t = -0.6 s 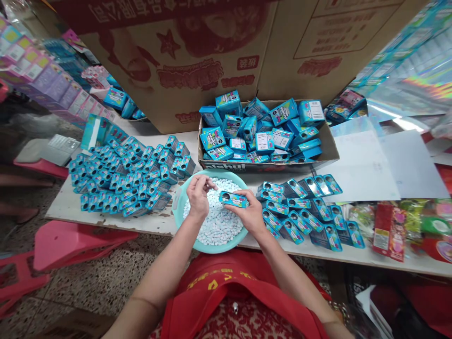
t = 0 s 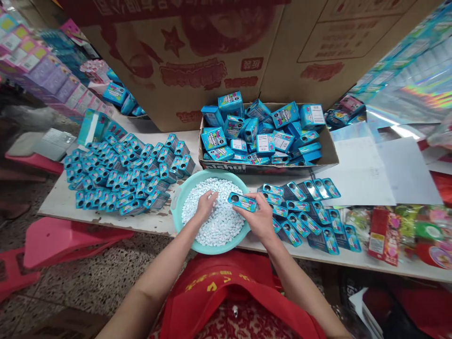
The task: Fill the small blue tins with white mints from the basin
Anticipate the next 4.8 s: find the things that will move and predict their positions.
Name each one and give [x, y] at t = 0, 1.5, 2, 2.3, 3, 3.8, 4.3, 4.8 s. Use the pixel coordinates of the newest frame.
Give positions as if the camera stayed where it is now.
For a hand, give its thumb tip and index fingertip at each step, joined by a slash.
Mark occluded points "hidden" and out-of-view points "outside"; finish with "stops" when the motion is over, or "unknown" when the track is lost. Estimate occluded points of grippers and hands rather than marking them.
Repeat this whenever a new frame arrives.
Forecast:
small blue tin: [242, 202] [230, 204] [231, 205] [267, 224] [334, 259] hidden hidden hidden
left hand: [219, 191]/[216, 198] [210, 173]/[214, 188] [213, 173]/[216, 188] [219, 177]/[218, 183] [229, 186]/[222, 182] unknown
right hand: [236, 204]/[245, 197] [220, 206]/[227, 199] [221, 207]/[228, 199] [258, 230]/[268, 219] [328, 257]/[337, 262] [295, 158]/[303, 158] [269, 147]/[277, 149] [316, 141]/[329, 132]

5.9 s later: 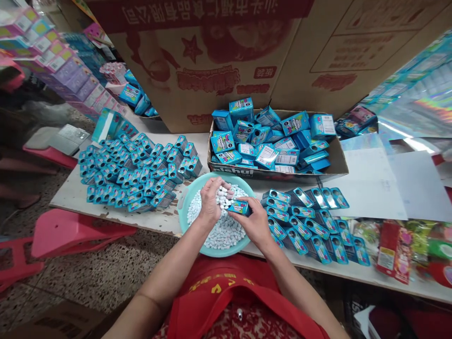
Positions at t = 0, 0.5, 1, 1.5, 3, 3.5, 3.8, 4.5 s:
left hand: [223, 178]/[223, 184] [225, 176]/[225, 184] [224, 177]/[225, 183] [220, 175]/[224, 181] [222, 184]/[221, 190] [226, 182]/[224, 189] [229, 180]/[225, 187] [217, 186]/[215, 190]

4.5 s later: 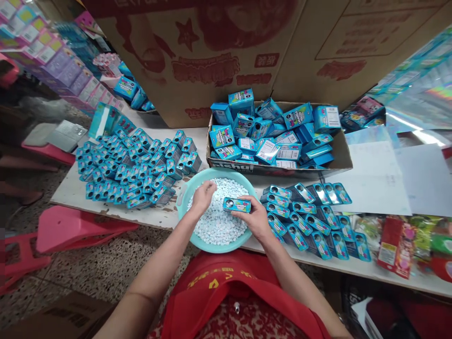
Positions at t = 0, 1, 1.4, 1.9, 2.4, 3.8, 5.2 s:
small blue tin: [237, 205] [248, 221] [253, 220] [233, 209] [224, 208] [265, 184] [265, 184]
small blue tin: hidden hidden hidden hidden hidden [306, 152] [227, 203]
teal basin of white mints: [218, 211] [208, 207] stops
left hand: [216, 183]/[214, 186] [182, 193]/[174, 182] [231, 198]/[227, 196] [208, 184]/[208, 189] [204, 178]/[209, 191] [219, 195]/[216, 193] [203, 175]/[205, 182]
right hand: [232, 212]/[239, 200] [243, 229]/[249, 214] [248, 227]/[255, 214] [228, 214]/[234, 205] [217, 210]/[222, 203] [295, 155]/[298, 150] [221, 208]/[224, 197]

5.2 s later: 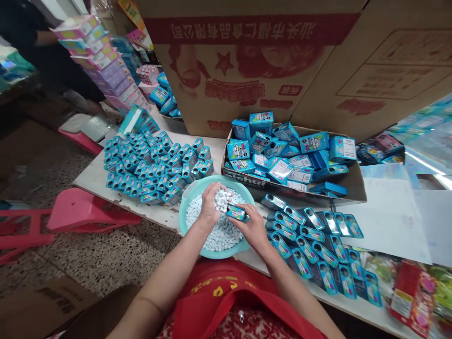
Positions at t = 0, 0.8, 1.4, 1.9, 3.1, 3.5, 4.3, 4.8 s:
left hand: [220, 183]/[220, 189] [228, 190]/[224, 192] [228, 188]/[226, 192] [226, 186]/[226, 191] [223, 192]/[222, 197] [221, 187]/[219, 188] [226, 186]/[224, 190] [218, 180]/[219, 188]

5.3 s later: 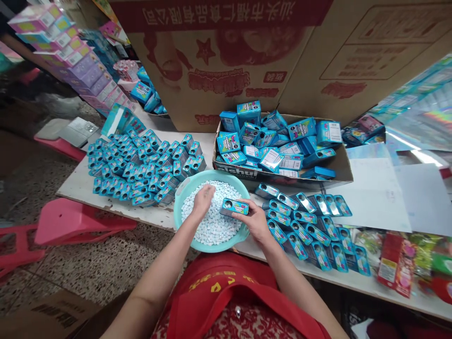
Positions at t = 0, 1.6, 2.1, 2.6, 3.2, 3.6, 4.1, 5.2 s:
small blue tin: [234, 208] [259, 193] stops
small blue tin: [270, 160] [270, 155] [244, 191] [230, 205] [228, 204] [229, 204] [229, 203] [240, 198]
left hand: [214, 187]/[214, 189] [215, 191]/[215, 195] [214, 182]/[215, 184] [217, 179]/[216, 181] [220, 178]/[218, 183] [221, 179]/[221, 185] [219, 180]/[219, 184] [227, 205]/[225, 204]
right hand: [232, 214]/[236, 202] [270, 149]/[281, 145] [241, 198]/[246, 189] [227, 209]/[229, 201] [224, 209]/[227, 200] [225, 208]/[228, 200] [223, 209]/[228, 201] [238, 203]/[244, 195]

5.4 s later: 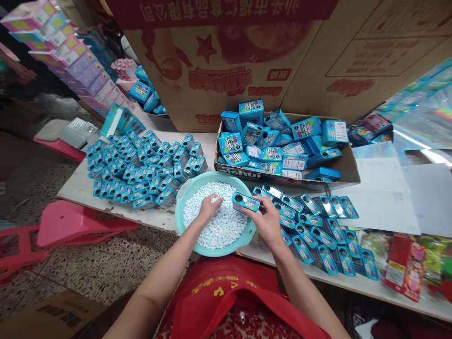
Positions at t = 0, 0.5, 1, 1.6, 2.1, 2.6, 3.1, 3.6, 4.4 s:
small blue tin: [246, 202] [227, 210] [227, 210] [230, 208] [230, 207] [229, 207] [230, 206] [228, 204] [235, 205]
left hand: [224, 198]/[220, 202] [214, 185]/[213, 188] [217, 182]/[215, 188] [218, 178]/[220, 189] [217, 176]/[220, 187] [216, 176]/[219, 187] [219, 175]/[218, 184] [219, 181]/[218, 181] [208, 181]/[206, 180]
right hand: [243, 207]/[249, 199] [225, 214]/[228, 206] [225, 213]/[228, 204] [227, 213]/[231, 204] [227, 212]/[231, 203] [226, 211]/[230, 202] [226, 210]/[230, 202] [224, 206]/[228, 199] [234, 211]/[239, 200]

